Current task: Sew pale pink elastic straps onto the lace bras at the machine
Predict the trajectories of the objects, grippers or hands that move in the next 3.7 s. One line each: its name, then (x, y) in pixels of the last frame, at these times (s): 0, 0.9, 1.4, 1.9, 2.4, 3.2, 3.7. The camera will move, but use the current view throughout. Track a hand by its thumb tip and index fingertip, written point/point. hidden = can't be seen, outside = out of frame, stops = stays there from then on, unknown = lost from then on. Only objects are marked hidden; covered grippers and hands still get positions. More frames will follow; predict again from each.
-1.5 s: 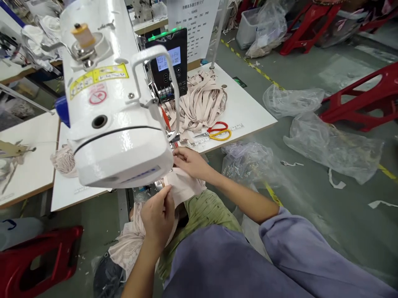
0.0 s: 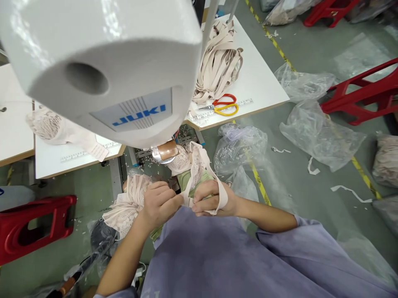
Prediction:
pale pink lace bra: (190, 166) (188, 166) (180, 175) (182, 177) (195, 182) (188, 188) (187, 193)
pale pink elastic strap: hidden hidden hidden hidden hidden (198, 129) (182, 171)
left hand: (179, 198)/(183, 202) (179, 201)/(183, 206) (167, 186)/(170, 196) (167, 192)/(169, 190) (184, 170)/(180, 165) (178, 179)/(173, 183) (175, 183)/(175, 187)
right hand: (195, 214)/(192, 215) (198, 218)/(193, 216) (196, 168)/(190, 164) (199, 154)/(200, 151) (196, 173)/(200, 178) (189, 130)/(192, 137) (178, 184)/(175, 185)

